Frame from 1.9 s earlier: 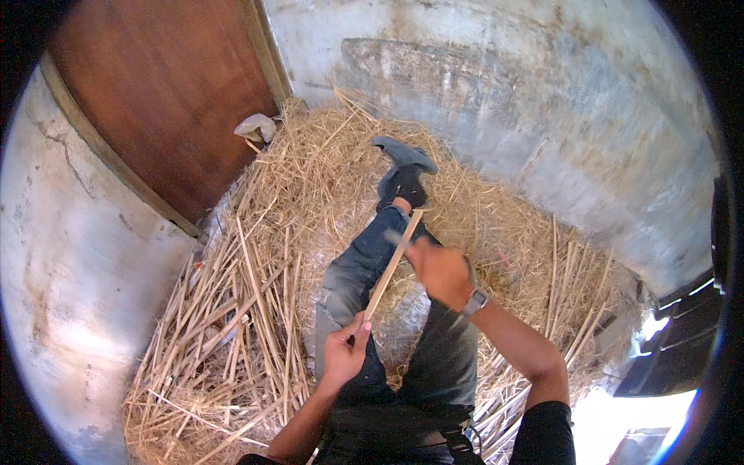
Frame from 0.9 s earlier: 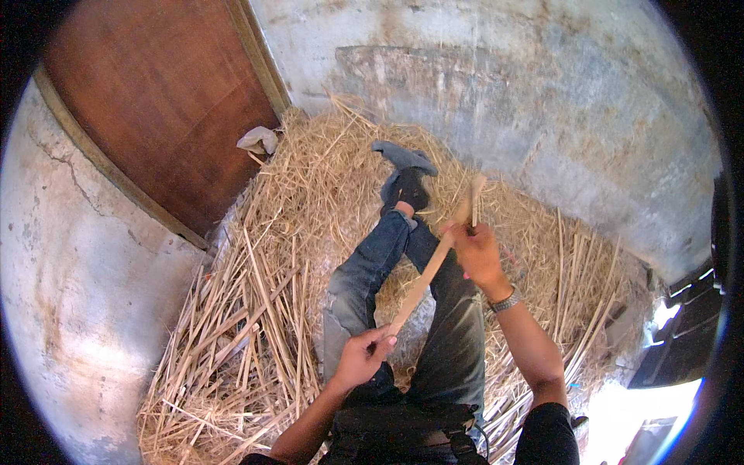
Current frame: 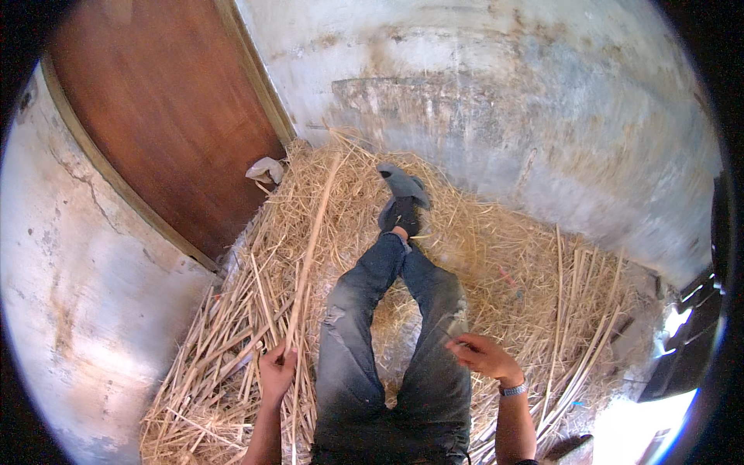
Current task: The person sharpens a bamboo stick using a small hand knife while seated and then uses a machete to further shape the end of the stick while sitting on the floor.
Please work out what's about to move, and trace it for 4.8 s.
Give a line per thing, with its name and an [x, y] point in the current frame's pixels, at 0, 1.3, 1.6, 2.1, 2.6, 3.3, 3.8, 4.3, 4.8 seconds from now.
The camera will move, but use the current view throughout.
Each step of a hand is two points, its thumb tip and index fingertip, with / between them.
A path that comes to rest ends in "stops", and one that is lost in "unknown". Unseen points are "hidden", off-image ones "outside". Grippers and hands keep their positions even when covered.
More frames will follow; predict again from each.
flat bamboo strip: [300, 296] [267, 323] stops
orange plastic stool: hidden [391, 417] [391, 417] [382, 403] [364, 370] [464, 362] [554, 340] [537, 356] [547, 380]
left hand: [294, 346]/[295, 344] [303, 398]/[304, 394] [306, 347]/[310, 341] [340, 253]/[341, 244] [348, 279]/[349, 268] [348, 282]/[350, 270] [346, 282]/[347, 270] [342, 284]/[345, 273] [379, 232]/[384, 225]
right hand: [455, 346]/[453, 350] [446, 379]/[450, 376] [434, 365]/[439, 361] [417, 344]/[423, 341] [454, 308]/[461, 304] [483, 317]/[495, 314] [500, 338]/[515, 334] [461, 350]/[474, 345] [481, 363]/[495, 356]

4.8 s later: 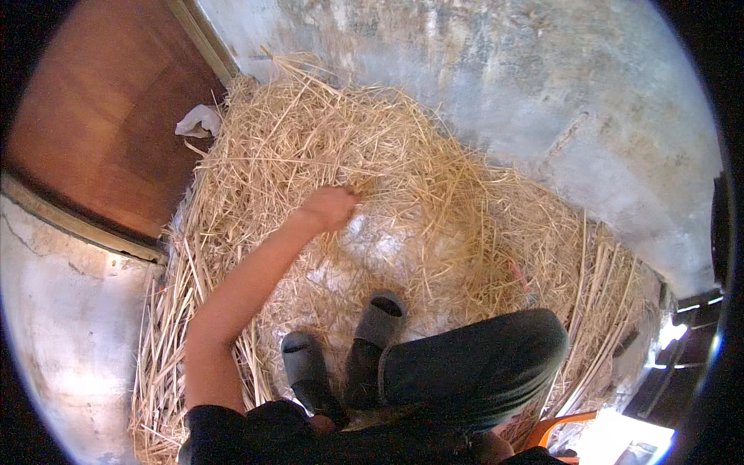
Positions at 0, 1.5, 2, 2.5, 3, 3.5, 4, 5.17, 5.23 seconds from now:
long pale bamboo stick: hidden hidden hidden [634, 266] [557, 295] [318, 328] [335, 254] [222, 220] [220, 218]
small knife with pink handle: hidden hidden hidden [621, 313] [552, 328] [342, 328] [347, 267] [349, 297] [350, 295]
orange plastic stool: [553, 437] [581, 423] stops
left hand: [347, 214]/[356, 201] [307, 261]/[320, 228] [320, 299]/[324, 282] [326, 297]/[330, 278] [304, 285]/[303, 260] [188, 378]/[224, 362] [325, 387]/[330, 352] [225, 250]/[205, 214] [192, 224]/[179, 188]
right hand: [476, 382]/[493, 372] [551, 372]/[564, 368] [566, 325]/[577, 327] [614, 319]/[618, 321] [636, 221]/[627, 183] [343, 321]/[322, 316] [349, 262]/[327, 257] [331, 312]/[332, 305] [332, 311]/[334, 304]

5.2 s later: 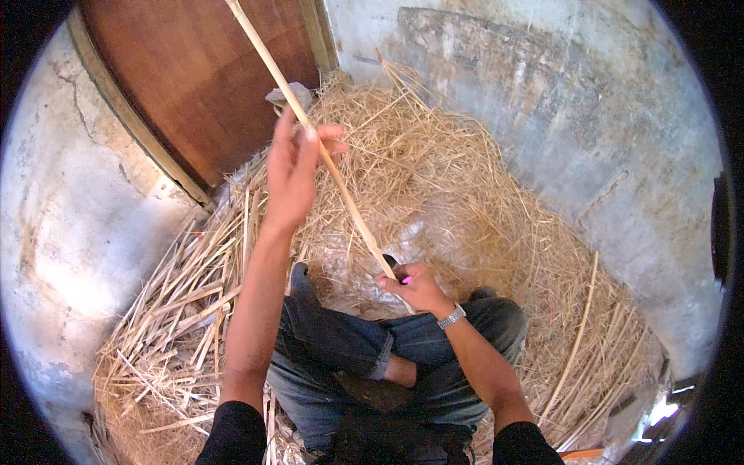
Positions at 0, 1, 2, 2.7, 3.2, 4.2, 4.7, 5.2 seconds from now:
long pale bamboo stick: [323, 155] [376, 89] [340, 107] [355, 306] [349, 308] stops
small knife with pink handle: [401, 273] [420, 247] [428, 244] [387, 272] [384, 280] [398, 257] [405, 245] [378, 281]
left hand: [318, 136]/[309, 109] [369, 95]/[391, 109] [336, 128]/[344, 118] [367, 294]/[375, 290] [364, 292]/[370, 286] [349, 314]/[359, 307] [357, 308]/[366, 296] [366, 294]/[370, 280]
right hand: [381, 282]/[382, 280] [411, 254]/[414, 247] [422, 247]/[421, 249] [377, 278]/[392, 285] [383, 275]/[396, 279] [449, 214]/[453, 220] [401, 245]/[406, 257] [376, 280]/[391, 287]

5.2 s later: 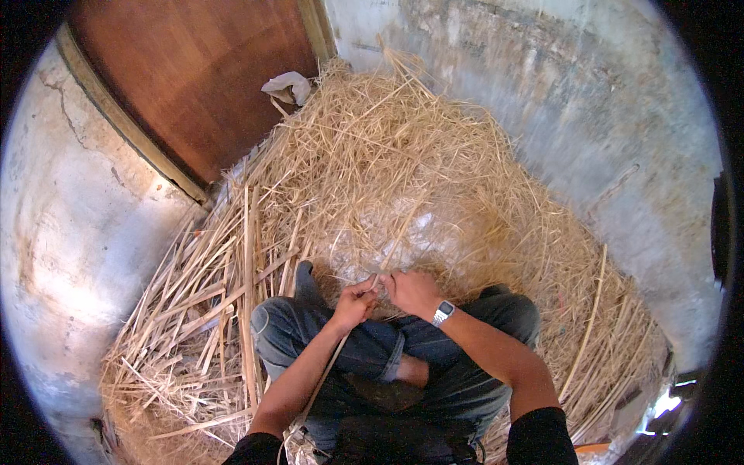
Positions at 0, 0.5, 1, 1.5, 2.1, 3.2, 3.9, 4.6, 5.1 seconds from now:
long pale bamboo stick: [358, 312] [355, 309] [366, 305] [364, 306] [358, 306] [369, 304] [375, 309] [359, 297] [364, 301]
small knife with pink handle: [387, 279] [408, 250] [430, 217] [399, 240] [384, 264] [397, 265] [423, 219] [376, 263] [401, 255]
left hand: [376, 292]/[379, 277] [367, 299]/[377, 290] [374, 295]/[381, 282] [374, 296]/[379, 279] [371, 294]/[373, 276] [378, 295]/[379, 276] [383, 302]/[384, 281] [363, 282]/[371, 271] [364, 282]/[375, 271]
right hand: [385, 278]/[401, 284] [457, 211]/[461, 226] [434, 217]/[435, 223] [401, 244]/[409, 251] [387, 265]/[395, 275] [389, 270]/[403, 272] [427, 223]/[423, 210] [383, 270]/[376, 250] [388, 260]/[394, 260]

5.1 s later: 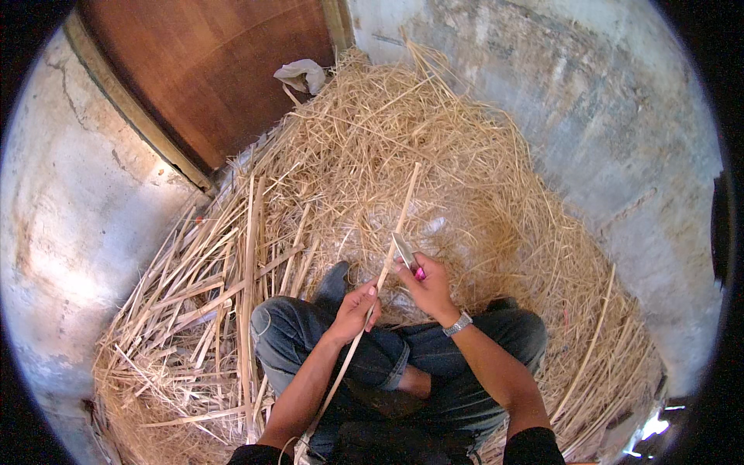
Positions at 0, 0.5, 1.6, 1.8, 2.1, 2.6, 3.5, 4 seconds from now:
small knife with pink handle: [413, 263] [403, 272] [448, 269] [433, 273] [401, 281] [403, 275] [411, 272] [429, 253]
left hand: [373, 289]/[384, 276] [384, 298]/[385, 277] [377, 292]/[378, 273] [376, 291]/[380, 277] [367, 289]/[377, 318] [371, 291]/[379, 317] [386, 301]/[389, 289] [390, 307]/[390, 289]
right hand: [399, 267]/[405, 267] [389, 279]/[403, 287] [446, 240]/[449, 251] [412, 266]/[423, 271] [385, 286]/[400, 288] [397, 281]/[405, 278] [395, 278]/[413, 280] [413, 264]/[425, 261]

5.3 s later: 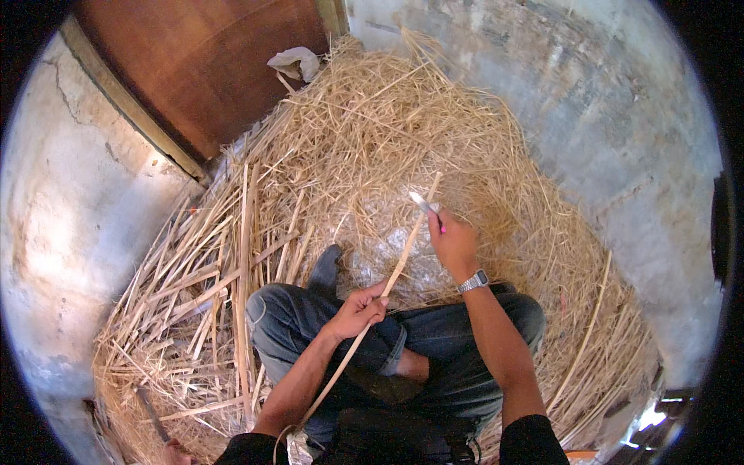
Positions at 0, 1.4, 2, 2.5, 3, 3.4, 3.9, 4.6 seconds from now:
long pale bamboo stick: [377, 309] [378, 308] [384, 311] [387, 316] [380, 313] [410, 285] [503, 261] [539, 130]
small knife with pink handle: [432, 214] [456, 269] stops
machete: [151, 413] [151, 413] [151, 413] [151, 413] [151, 413] [151, 413] [272, 400] [247, 389]
left hand: [386, 301]/[394, 279] [383, 291]/[393, 276] [351, 377]/[352, 358] [353, 378]/[356, 374] [352, 373]/[356, 368] [253, 361]/[251, 359] [280, 377]/[260, 358] [220, 357]/[205, 347]
right hand: [432, 215]/[440, 224] [410, 258]/[413, 250] [425, 243]/[420, 243] [425, 253]/[433, 262] [412, 260]/[418, 257] [412, 264]/[407, 269] [576, 168]/[558, 157] [564, 99]/[549, 89]

